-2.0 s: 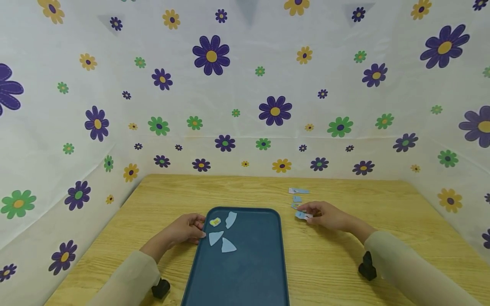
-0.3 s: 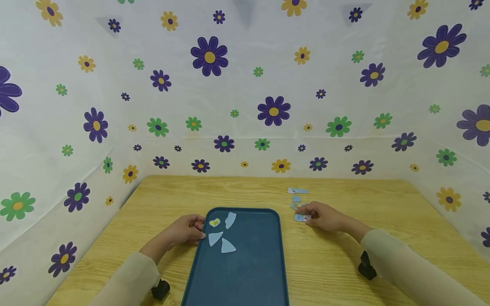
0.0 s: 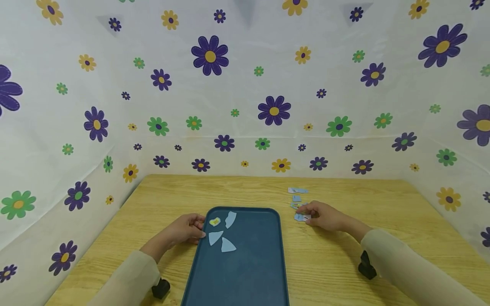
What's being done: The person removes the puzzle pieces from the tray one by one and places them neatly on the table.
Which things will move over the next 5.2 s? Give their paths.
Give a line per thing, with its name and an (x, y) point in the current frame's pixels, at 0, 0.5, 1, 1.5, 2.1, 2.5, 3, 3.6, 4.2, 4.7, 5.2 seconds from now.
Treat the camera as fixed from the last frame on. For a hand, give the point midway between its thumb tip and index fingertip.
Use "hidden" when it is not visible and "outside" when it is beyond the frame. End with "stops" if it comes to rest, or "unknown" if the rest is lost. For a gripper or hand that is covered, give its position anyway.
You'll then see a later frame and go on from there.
right hand: (300, 214) (300, 213) (293, 209) (273, 212) (251, 214) (239, 216) (230, 215) (231, 218) stops

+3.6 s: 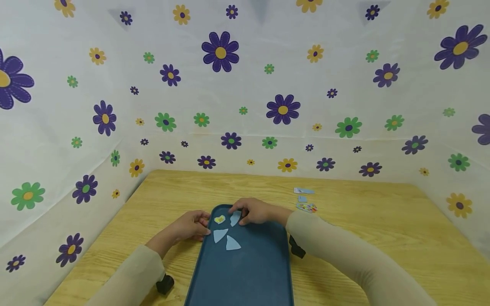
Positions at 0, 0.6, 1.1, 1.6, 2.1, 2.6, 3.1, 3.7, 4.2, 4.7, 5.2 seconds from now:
long curved light blue puzzle piece: (235, 218) (237, 221) (237, 221) (238, 220) (249, 218) (263, 217) (283, 219) (304, 219) (309, 224) (309, 228) (310, 229)
right hand: (236, 216) (237, 218) (237, 218) (240, 217) (250, 215) (264, 214) (282, 217) (303, 216) (308, 221) (309, 224) (308, 226)

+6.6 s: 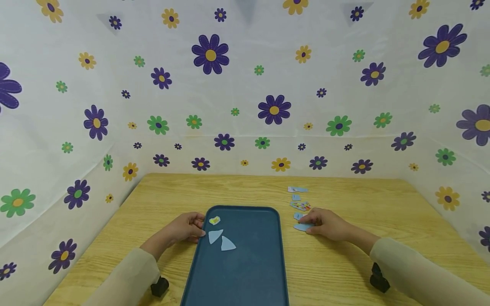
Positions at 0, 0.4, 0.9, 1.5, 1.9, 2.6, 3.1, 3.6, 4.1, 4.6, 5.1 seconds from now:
right hand: (302, 224) (302, 224) (301, 222) (284, 218) (267, 220) (240, 230) (229, 239) (226, 241) stops

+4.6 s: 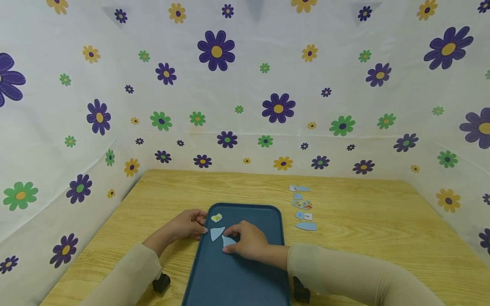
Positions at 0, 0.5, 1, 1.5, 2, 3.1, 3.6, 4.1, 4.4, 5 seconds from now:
light blue fin-shaped puzzle piece: (228, 242) (229, 243) (231, 241) (235, 242) (245, 241) (286, 232) (301, 235) (307, 237) stops
right hand: (225, 240) (227, 241) (230, 240) (234, 240) (243, 239) (283, 230) (298, 232) (304, 233) stops

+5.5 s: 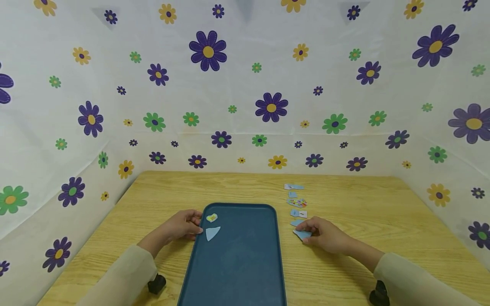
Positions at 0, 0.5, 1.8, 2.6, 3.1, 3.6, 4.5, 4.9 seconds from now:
right hand: (299, 232) (299, 234) (295, 229) (269, 222) (248, 222) (232, 223) (216, 223) (212, 225)

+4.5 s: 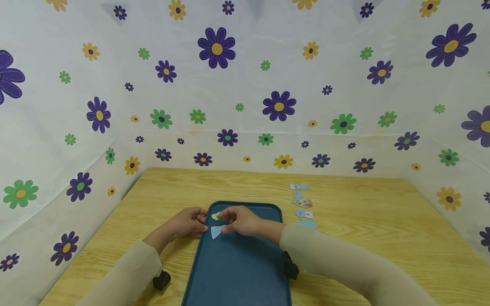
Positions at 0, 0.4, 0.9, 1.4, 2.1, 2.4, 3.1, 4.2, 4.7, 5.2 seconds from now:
light blue triangular puzzle piece: (216, 231) (216, 231) (216, 231) (217, 232) (216, 232) (215, 233) (216, 234) (240, 229) (261, 227) (282, 229)
right hand: (222, 221) (218, 223) (215, 229) (215, 230) (215, 231) (215, 231) (215, 231) (241, 226) (262, 224) (283, 226)

